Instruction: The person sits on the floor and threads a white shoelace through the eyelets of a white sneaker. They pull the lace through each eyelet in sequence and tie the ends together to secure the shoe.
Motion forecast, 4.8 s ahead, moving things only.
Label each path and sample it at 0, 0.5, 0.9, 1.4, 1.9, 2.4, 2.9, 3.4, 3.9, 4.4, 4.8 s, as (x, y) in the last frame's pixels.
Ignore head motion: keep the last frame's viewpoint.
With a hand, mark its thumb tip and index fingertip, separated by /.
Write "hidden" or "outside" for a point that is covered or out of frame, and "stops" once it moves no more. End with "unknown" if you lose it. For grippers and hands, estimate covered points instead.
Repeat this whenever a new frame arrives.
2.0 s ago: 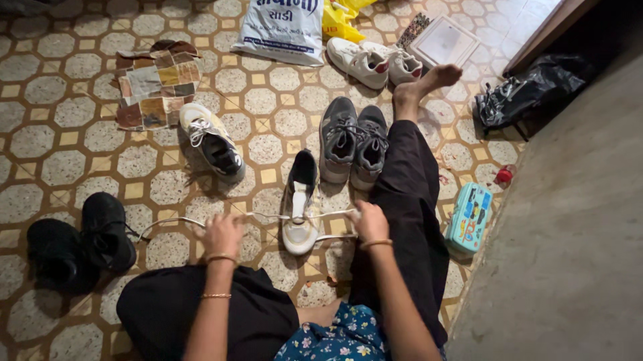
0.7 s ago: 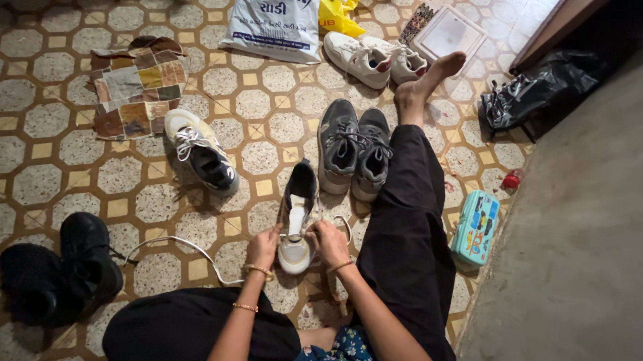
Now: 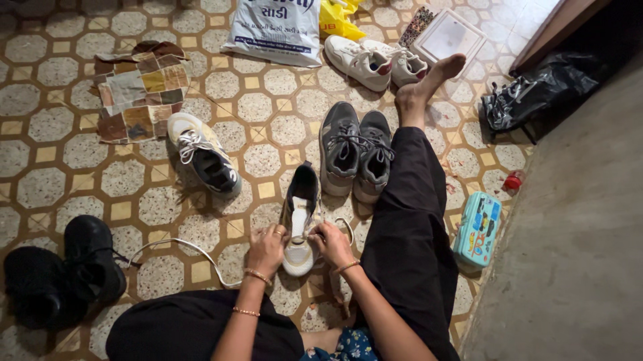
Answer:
white shoelace: (297, 239) (298, 237) (298, 234) (304, 232) (312, 242) (315, 244) (302, 234) (297, 231) (296, 230) (296, 229) (286, 226)
left hand: (283, 238)/(283, 233) (286, 231)/(281, 235) (284, 231)/(279, 231) (247, 230)/(245, 231) (66, 241)/(85, 244) (261, 268)/(260, 254) (297, 227)/(285, 221) (292, 223)/(288, 225) (288, 226)/(285, 225) (289, 229)/(287, 227) (274, 225)/(271, 224)
right hand: (311, 237)/(315, 234) (311, 235)/(315, 232) (314, 233)/(319, 232) (370, 225)/(373, 219) (502, 207)/(499, 203) (511, 187)/(516, 174) (315, 221)/(312, 215) (301, 228)/(303, 225) (297, 232)/(299, 228) (300, 234)/(300, 233) (292, 219)/(299, 220)

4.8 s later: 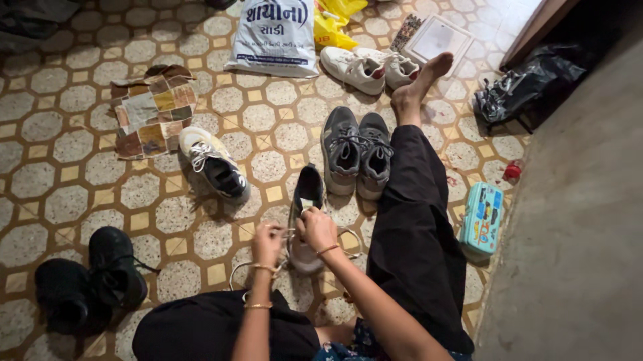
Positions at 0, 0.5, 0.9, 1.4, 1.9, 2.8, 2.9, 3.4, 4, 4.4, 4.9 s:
white shoelace: (293, 232) (290, 235) (292, 232) (282, 229) (295, 234) (314, 225) (312, 232) (307, 229) (299, 229) (303, 228) (305, 229)
left hand: (282, 232)/(278, 231) (172, 250)/(156, 250) (296, 231)/(290, 227) (266, 226)/(259, 226) (296, 233)/(292, 222) (268, 219)/(268, 210) (275, 232)/(267, 221) (310, 223)/(310, 225) (299, 226)/(299, 223) stops
right hand: (297, 222)/(305, 223) (299, 222)/(305, 222) (295, 222)/(306, 222) (294, 220)/(301, 219) (317, 242)/(314, 235) (386, 215)/(383, 220) (387, 209)/(388, 214) (328, 218)/(328, 220) (309, 215)/(320, 222) (313, 217)/(318, 224) (312, 222)/(319, 225)

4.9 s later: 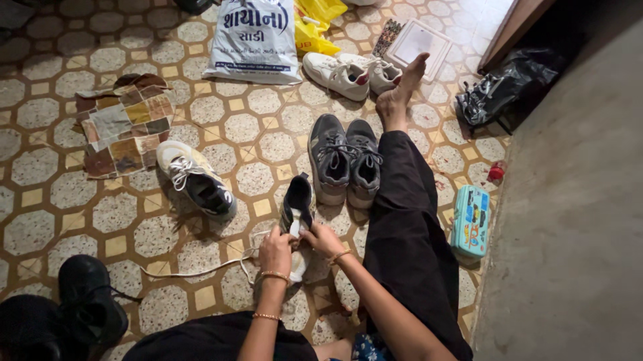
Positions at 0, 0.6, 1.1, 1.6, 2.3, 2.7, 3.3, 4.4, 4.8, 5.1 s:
white sneaker: (296, 228) (295, 228) (297, 227) (298, 227) (305, 228) (314, 226) (310, 238) (306, 231) stops
white shoelace: (294, 241) (295, 244) (295, 244) (296, 244) (308, 242) (322, 234) (314, 249) (309, 245) (312, 245) (305, 249)
left hand: (290, 239)/(292, 238) (288, 239)/(288, 238) (293, 242)/(294, 239) (295, 239)/(291, 238) (311, 242)/(306, 237) (322, 243)/(308, 233) (301, 252)/(293, 237) (284, 248)/(281, 249) (303, 242)/(287, 239) (298, 239)/(291, 239)
right hand: (301, 233)/(308, 235) (306, 247)/(303, 241) (301, 246)/(305, 241) (301, 242)/(306, 239) (316, 236)/(317, 233) (357, 206)/(358, 207) (422, 199)/(418, 197) (345, 224)/(351, 228) (347, 223)/(350, 210) (309, 244)/(308, 240)

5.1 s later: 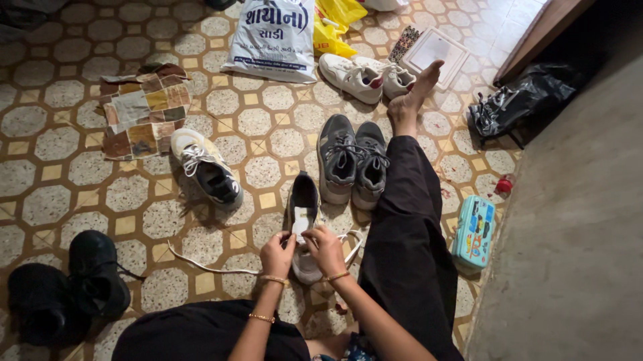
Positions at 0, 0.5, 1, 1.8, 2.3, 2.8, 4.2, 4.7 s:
white shoelace: (301, 245) (300, 243) (295, 240) (285, 232) (283, 235) (288, 237) (303, 253) (298, 254)
left hand: (295, 234)/(288, 234) (293, 236)/(286, 234) (289, 235)/(286, 231) (254, 228)/(250, 227) (173, 244)/(149, 241) (283, 231)/(280, 231) (281, 247)/(274, 240) (304, 254)/(298, 260)
right hand: (305, 239)/(305, 235) (303, 237)/(301, 224) (299, 232)/(302, 226) (304, 237)/(305, 227) (315, 233)/(315, 222) (302, 226)/(316, 227) (328, 248)/(328, 247) (306, 275)/(312, 269)

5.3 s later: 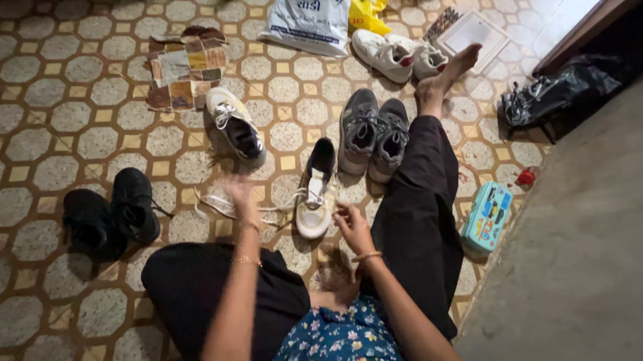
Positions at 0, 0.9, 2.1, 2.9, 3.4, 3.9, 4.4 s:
white shoelace: (296, 203) (315, 195) (315, 193) (319, 194) (324, 199) (319, 200) (307, 203)
left hand: (246, 178)/(228, 172) (298, 193)/(294, 188) (315, 186)/(313, 184) (320, 189)/(318, 188) (323, 179)/(316, 174) (310, 186)/(308, 177) (299, 200)/(293, 194)
right hand: (335, 215)/(338, 204) (351, 199)/(349, 198) (322, 183)/(330, 189) (327, 191)/(323, 196) (342, 193)/(343, 187) (530, 192)/(526, 197) (323, 198)/(327, 188)

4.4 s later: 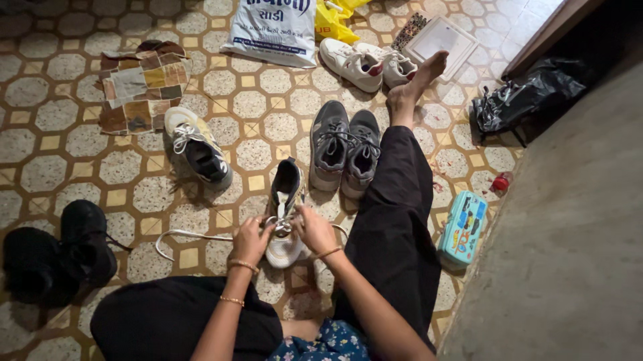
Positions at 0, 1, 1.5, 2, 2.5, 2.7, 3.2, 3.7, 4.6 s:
left hand: (272, 224)/(266, 218) (242, 221)/(241, 221) (262, 215)/(260, 204) (277, 208)/(283, 201) (280, 215)/(285, 210) (281, 216)/(284, 207) (281, 215)/(282, 207) (279, 216)/(281, 208) (278, 212)/(268, 202)
right hand: (296, 222)/(301, 210) (406, 202)/(397, 207) (370, 195)/(361, 189) (298, 213)/(298, 211) (294, 208)/(298, 207) (296, 209)/(299, 203) (298, 216)/(298, 209) (296, 213)/(298, 209) (292, 213)/(292, 216)

